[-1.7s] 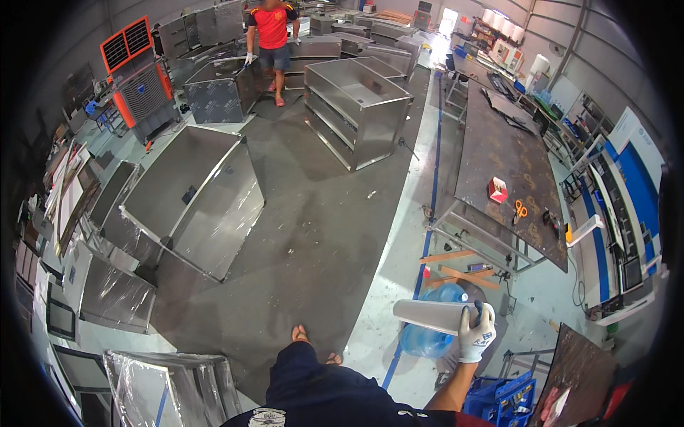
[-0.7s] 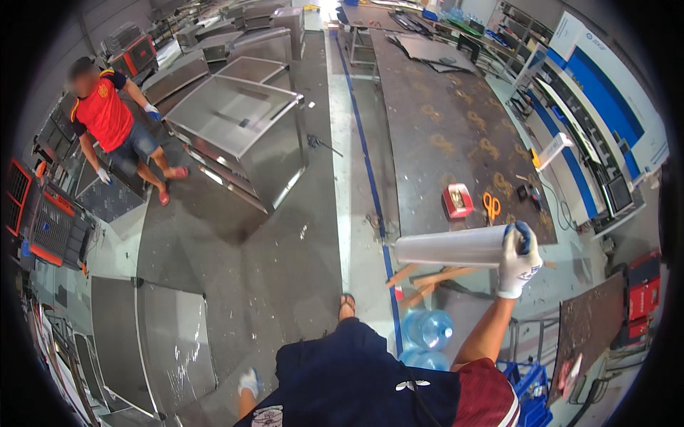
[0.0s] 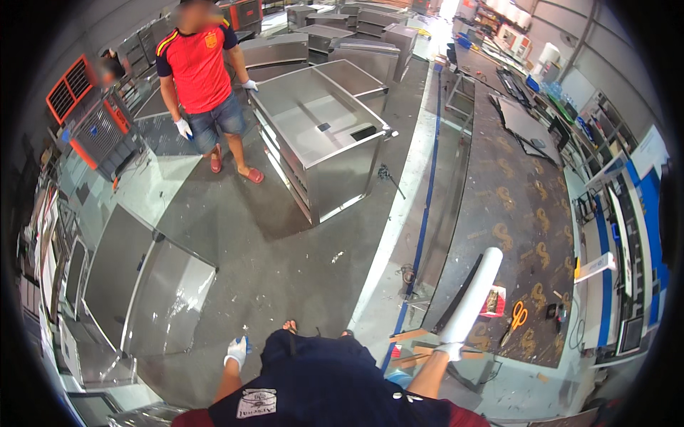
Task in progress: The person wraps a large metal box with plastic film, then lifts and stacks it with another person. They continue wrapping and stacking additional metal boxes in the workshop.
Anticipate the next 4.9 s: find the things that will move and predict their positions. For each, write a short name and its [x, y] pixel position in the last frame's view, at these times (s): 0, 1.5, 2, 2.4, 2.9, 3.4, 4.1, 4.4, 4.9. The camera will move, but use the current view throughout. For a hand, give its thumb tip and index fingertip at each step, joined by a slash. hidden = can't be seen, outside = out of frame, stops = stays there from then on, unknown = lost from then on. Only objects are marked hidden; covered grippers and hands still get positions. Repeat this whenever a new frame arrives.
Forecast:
roll of clear plastic film: [471, 299] hidden hidden hidden [451, 307] stops
left hand: [244, 336]/[246, 341] [228, 407]/[235, 408] outside outside [142, 398]/[147, 401] [120, 355]/[124, 358] [98, 298]/[92, 295] stops
right hand: [463, 340]/[459, 343] [303, 318]/[307, 320] [237, 321]/[246, 318] [136, 332]/[143, 326] [162, 347]/[174, 345] [178, 342]/[190, 350] [145, 340]/[151, 346] [140, 340]/[144, 347] [141, 340]/[146, 348]

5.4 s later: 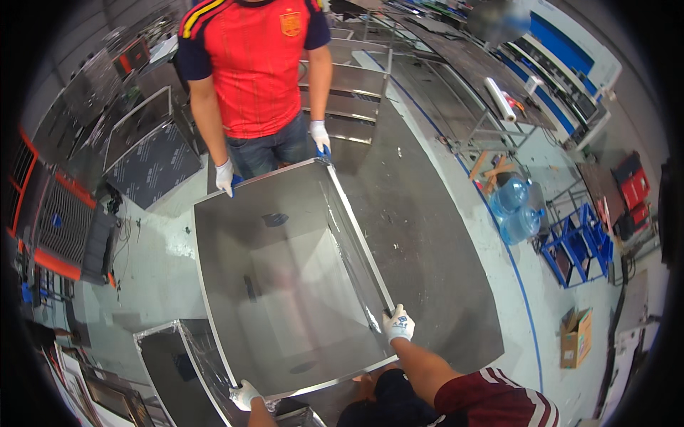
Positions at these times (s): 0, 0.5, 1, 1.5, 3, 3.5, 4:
left hand: [241, 383]/[231, 389] [240, 382]/[229, 388] [243, 387]/[235, 395] [242, 385]/[234, 393] [243, 374]/[238, 372] unknown
right hand: [385, 314]/[396, 313] [383, 315]/[396, 313] [373, 298]/[384, 295] [366, 290]/[378, 285] [376, 265]/[392, 256] [265, 331]/[261, 322] [316, 281]/[315, 269]

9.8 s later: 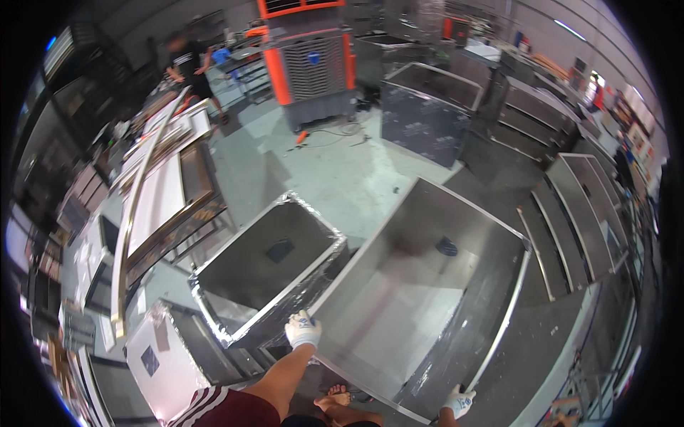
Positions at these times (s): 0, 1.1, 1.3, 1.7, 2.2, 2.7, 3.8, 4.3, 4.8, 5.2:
left hand: [315, 321]/[304, 318] [318, 321]/[307, 318] [318, 321]/[307, 318] [319, 321]/[307, 318] [318, 321]/[308, 318] [318, 321]/[306, 317] [306, 318]/[294, 310] stops

